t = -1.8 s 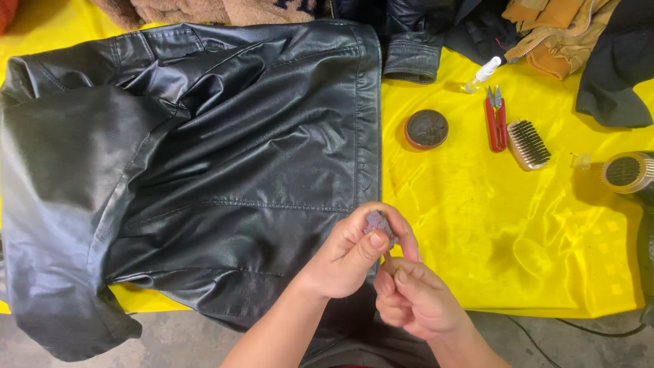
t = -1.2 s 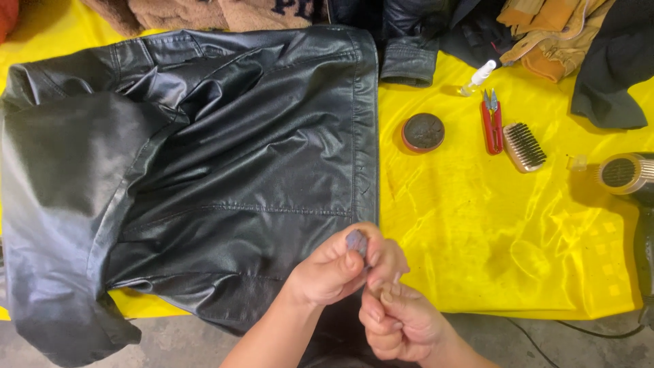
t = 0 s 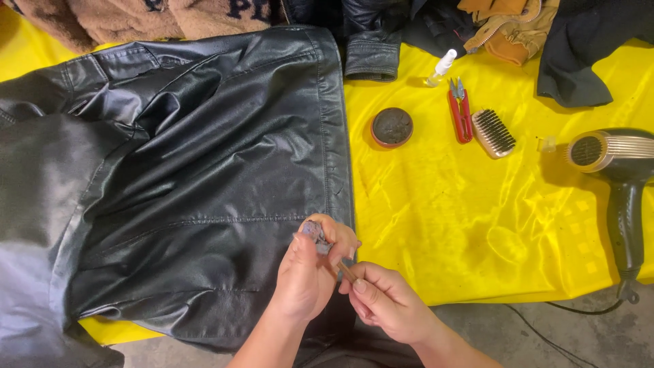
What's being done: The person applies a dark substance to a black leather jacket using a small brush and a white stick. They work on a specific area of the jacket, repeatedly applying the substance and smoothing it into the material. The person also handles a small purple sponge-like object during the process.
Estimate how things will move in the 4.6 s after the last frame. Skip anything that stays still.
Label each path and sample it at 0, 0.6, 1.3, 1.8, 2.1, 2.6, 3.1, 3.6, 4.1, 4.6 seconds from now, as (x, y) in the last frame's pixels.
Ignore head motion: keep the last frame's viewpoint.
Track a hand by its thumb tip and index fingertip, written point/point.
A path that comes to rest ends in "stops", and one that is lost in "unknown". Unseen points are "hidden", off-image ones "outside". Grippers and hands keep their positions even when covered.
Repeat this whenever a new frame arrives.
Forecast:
purple sponge applicator on a wooden stick: (320, 243) (305, 232) (315, 234) (327, 226) (328, 218) (274, 235) (267, 241) stops
small clear spray bottle with white top: (440, 68) (440, 68) (440, 63) (451, 72) (421, 144) (374, 227) (400, 181) (422, 141) (441, 107) (437, 66)
left hand: (298, 235)/(334, 243) (291, 217)/(310, 226) (311, 221)/(324, 227) (318, 219)/(337, 209) (325, 213)/(336, 203) (262, 226)/(278, 221) (256, 232)/(268, 226) stops
right hand: (356, 282)/(344, 294) (438, 160)/(436, 158) (429, 73)/(459, 43) (448, 75)/(460, 65) (424, 156)/(414, 144) (371, 229)/(358, 215) (349, 250)/(336, 242) (349, 251)/(336, 242) (436, 107)/(436, 97) (434, 65)/(437, 55)

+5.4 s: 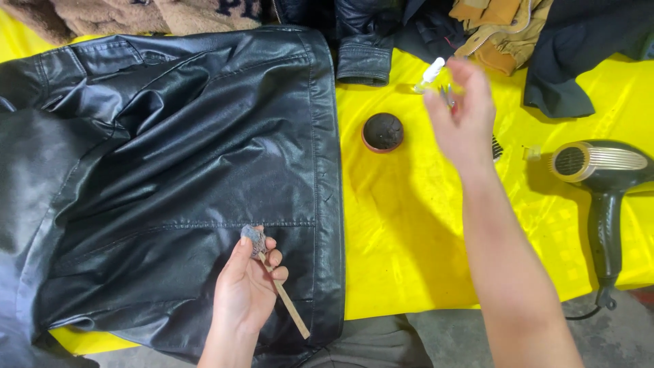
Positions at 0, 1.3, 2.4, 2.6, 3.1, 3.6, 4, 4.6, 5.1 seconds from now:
purple sponge applicator on a wooden stick: (256, 245) (277, 266) (382, 130) (355, 174) (327, 225) (324, 211) (327, 211) (333, 189) (333, 201)
left hand: (248, 235)/(260, 231) (278, 273)/(290, 268) (328, 169)/(328, 145) (327, 166)/(329, 145) (328, 168)/(327, 145) (328, 168)/(327, 145) (328, 169)/(327, 146) (322, 164)/(327, 144) (310, 159)/(320, 140)
right hand: (428, 90)/(445, 65) (323, 301)/(316, 296) (407, 145)/(385, 129) (391, 196)/(376, 190) (358, 230)/(334, 221) (356, 219)/(332, 211) (357, 222)/(334, 211) (365, 205)/(344, 193) (364, 213)/(343, 203)

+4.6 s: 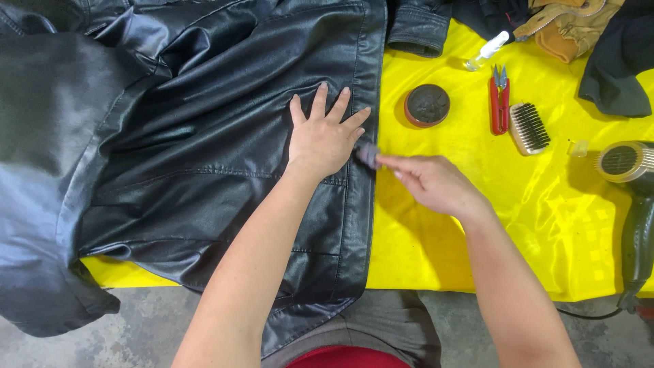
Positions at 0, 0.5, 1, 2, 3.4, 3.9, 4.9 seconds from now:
purple sponge applicator on a wooden stick: (370, 156) (368, 168) (366, 172) (375, 140) (374, 188) (435, 97) (361, 145)
left hand: (363, 129)/(369, 110) (351, 122)/(362, 105) (351, 122)/(360, 109) (349, 121)/(361, 108) (351, 123)/(361, 109) (356, 133)/(362, 106) (344, 119)/(360, 109)
right hand: (401, 177)/(380, 162) (399, 184)/(377, 172) (396, 188)/(376, 176) (406, 154)/(391, 142) (407, 193)/(388, 190) (473, 129)/(449, 107) (391, 158)/(378, 151)

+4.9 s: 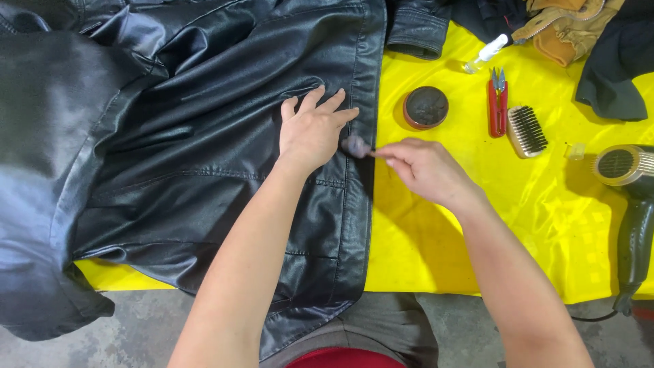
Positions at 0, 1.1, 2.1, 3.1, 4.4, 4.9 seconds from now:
purple sponge applicator on a wooden stick: (360, 148) (358, 149) (368, 175) (427, 108) (354, 163) (354, 177)
left hand: (342, 122)/(358, 112) (343, 123)/(355, 114) (343, 122)/(354, 114) (347, 124)/(356, 113) (353, 278)/(349, 242) (354, 280)/(349, 246)
right hand: (390, 162)/(377, 154) (387, 162)/(374, 154) (403, 183)/(389, 176) (458, 123)/(447, 120) (389, 166)/(381, 161) (390, 184)/(386, 181)

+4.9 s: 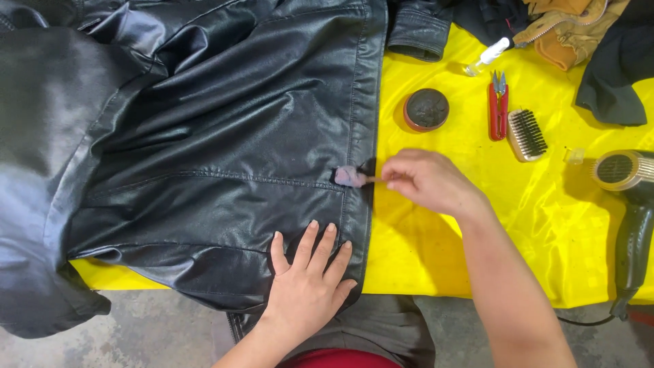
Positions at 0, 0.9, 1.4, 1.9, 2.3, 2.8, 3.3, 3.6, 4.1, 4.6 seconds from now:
purple sponge applicator on a wooden stick: (354, 178) (355, 150) (366, 135) (369, 149) (366, 156) (366, 156) (435, 107) (436, 107) (378, 174) (373, 160)
right hand: (390, 186)/(386, 182) (391, 159)/(387, 157) (400, 149)/(397, 145) (407, 154)/(405, 149) (404, 162)/(398, 161) (402, 165)/(397, 160) (468, 126)/(466, 117) (469, 123)/(462, 122) (413, 176)/(405, 170) (409, 167)/(401, 161)

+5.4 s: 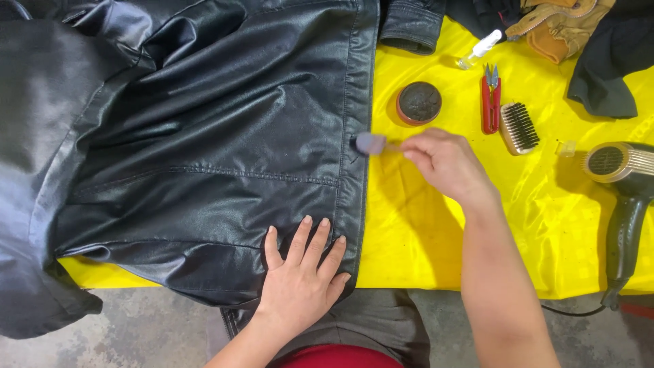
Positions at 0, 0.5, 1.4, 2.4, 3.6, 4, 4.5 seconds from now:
purple sponge applicator on a wooden stick: (374, 144) (429, 99) (356, 174) (351, 168) (357, 165) (360, 158) (364, 177)
right hand: (407, 152)/(403, 146) (464, 115)/(458, 111) (391, 173)/(380, 167) (384, 172)/(380, 170) (394, 174)/(385, 166) (398, 171)/(389, 162) (404, 184)/(397, 175)

